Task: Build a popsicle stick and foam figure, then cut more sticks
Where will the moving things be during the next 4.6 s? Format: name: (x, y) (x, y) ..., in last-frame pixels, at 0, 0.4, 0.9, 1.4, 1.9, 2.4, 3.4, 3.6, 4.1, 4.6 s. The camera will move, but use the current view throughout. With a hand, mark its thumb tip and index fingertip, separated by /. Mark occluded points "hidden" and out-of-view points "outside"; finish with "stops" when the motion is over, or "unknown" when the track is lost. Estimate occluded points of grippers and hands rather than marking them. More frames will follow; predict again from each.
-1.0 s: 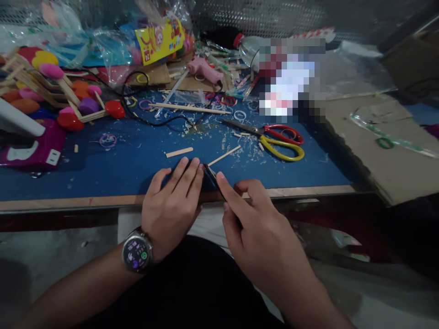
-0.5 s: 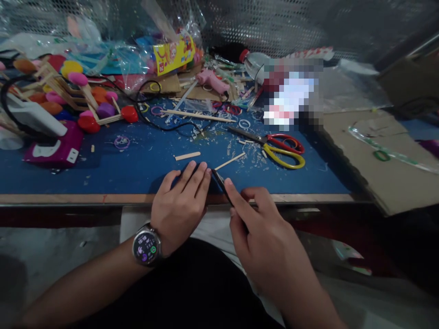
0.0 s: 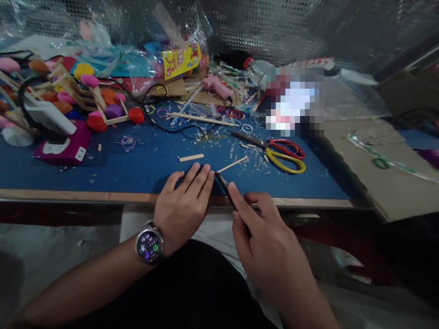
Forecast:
red and black utility knife: (232, 201) (235, 206) (232, 193) (230, 194) (228, 193) (224, 187) stops
right hand: (238, 215)/(227, 185) (240, 221)/(228, 183) (245, 216)/(229, 181) (241, 224)/(228, 183) (236, 218)/(226, 180) (234, 209)/(223, 174) (238, 209)/(225, 173) (235, 206)/(223, 170) (236, 212)/(224, 175) (240, 213)/(227, 178)

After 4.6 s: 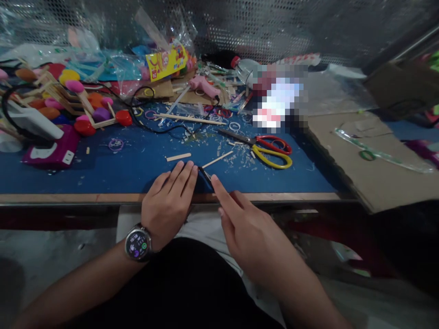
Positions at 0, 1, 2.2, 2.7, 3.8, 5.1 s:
red and black utility knife: (211, 186) (206, 181) (209, 186) (207, 184) (261, 163) (219, 133)
thin wooden stick: (217, 160) (215, 158) (214, 159) (214, 158) (210, 159) (193, 139)
left hand: (192, 191)/(200, 167) (191, 190)/(196, 166) (191, 190)/(197, 165) (190, 189)/(196, 165) (197, 197)/(196, 162) (184, 132)/(183, 140)
right hand: (224, 211)/(211, 176) (216, 201)/(206, 167) (219, 211)/(207, 176) (217, 205)/(205, 171) (255, 170)/(252, 148) (204, 140)/(204, 148)

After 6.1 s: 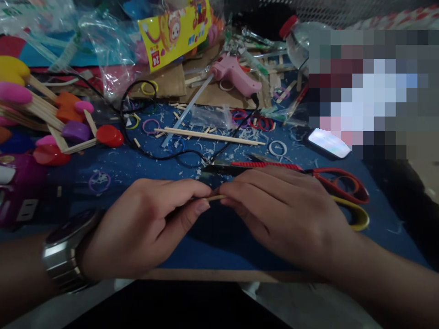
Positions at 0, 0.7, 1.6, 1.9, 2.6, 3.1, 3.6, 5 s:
thin wooden stick: (215, 197) (215, 201) (217, 210) (218, 214) (220, 218) (220, 220) (221, 223) (221, 228)
left hand: (208, 203)/(216, 204) (211, 207)/(208, 214) (219, 217)/(196, 239) (217, 219)/(198, 241) (219, 223)/(197, 244) (217, 226)/(196, 246) (218, 229)/(199, 248) (216, 234)/(211, 252)
right hand: (225, 201)/(219, 198) (225, 202)/(221, 202) (237, 205)/(224, 215) (238, 208)/(225, 220) (244, 210)/(226, 223) (246, 212)/(229, 228) (245, 215)/(230, 231) (247, 219)/(234, 239)

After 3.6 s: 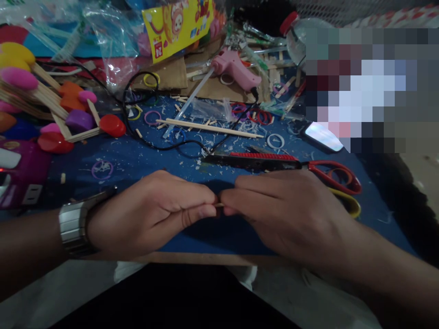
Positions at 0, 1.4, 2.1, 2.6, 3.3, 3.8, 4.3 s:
thin wooden stick: (219, 205) (219, 210) (228, 216) (230, 206) (208, 208) (228, 151) (232, 229)
short thin wooden stick piece: hidden hidden (223, 222) (219, 210) (193, 161) (209, 173) (192, 205)
left hand: (216, 209)/(197, 227) (214, 214)/(209, 232) (221, 226)/(230, 247) (220, 214)/(225, 230) (191, 157)/(177, 198) (206, 182)/(220, 177) (190, 210)/(193, 196)
right hand: (242, 197)/(227, 214) (243, 201)/(230, 222) (239, 204)/(234, 227) (236, 200)/(230, 216) (218, 206)/(206, 208) (248, 164)/(224, 158) (244, 226)/(233, 224)

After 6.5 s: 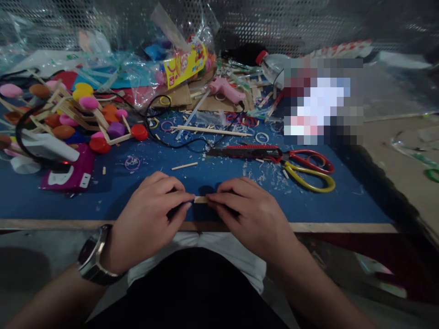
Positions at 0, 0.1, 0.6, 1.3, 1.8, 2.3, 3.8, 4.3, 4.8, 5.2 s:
red and black utility knife: (248, 153) (248, 153) (248, 153) (248, 153) (248, 153) (248, 153) (248, 160) (276, 222) (274, 242) (272, 259)
thin wooden stick: (204, 203) (204, 203) (204, 202) (204, 201) (205, 202) (205, 202) (229, 203) stops
flat popsicle stick piece: (200, 199) (200, 199) (201, 199) (201, 199) (201, 199) (202, 199) (214, 199) stops
left hand: (189, 201)/(197, 199) (188, 201)/(198, 199) (188, 205)/(196, 206) (188, 205)/(196, 206) (188, 205)/(196, 205) (188, 202)/(194, 198) (202, 198)/(208, 204) (203, 198)/(209, 210) (207, 202)/(217, 202) (208, 204)/(216, 200)
right hand: (214, 199)/(206, 200) (215, 198)/(205, 200) (215, 199)/(206, 200) (215, 198)/(206, 201) (215, 198)/(206, 201) (216, 199)/(207, 202) (250, 164)/(241, 157) (290, 219)/(273, 188) unknown

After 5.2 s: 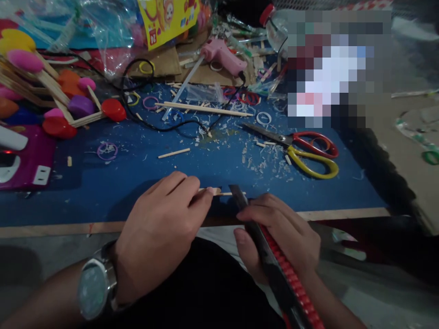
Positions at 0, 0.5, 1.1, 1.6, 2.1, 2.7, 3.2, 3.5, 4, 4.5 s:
red and black utility knife: (278, 265) (267, 264) (254, 271) (255, 270) (252, 271) (251, 279) (251, 280) (248, 279) (249, 279) (244, 280)
thin wooden stick: (225, 194) (232, 194) stops
left hand: (200, 200)/(210, 193) (206, 198)/(208, 197) (209, 200)/(208, 197) (203, 198)/(206, 200) (206, 200)/(206, 201) (205, 213)/(214, 192) (209, 215)/(218, 194) (210, 210)/(218, 192) stops
right hand: (237, 223)/(236, 221) (235, 222)/(228, 227) (229, 224)/(224, 230) (231, 224)/(226, 232) (229, 225)/(225, 234) (228, 225)/(224, 235) (226, 225)/(224, 236) (226, 226)/(223, 235) (227, 226)/(224, 237) (227, 231)/(221, 240)

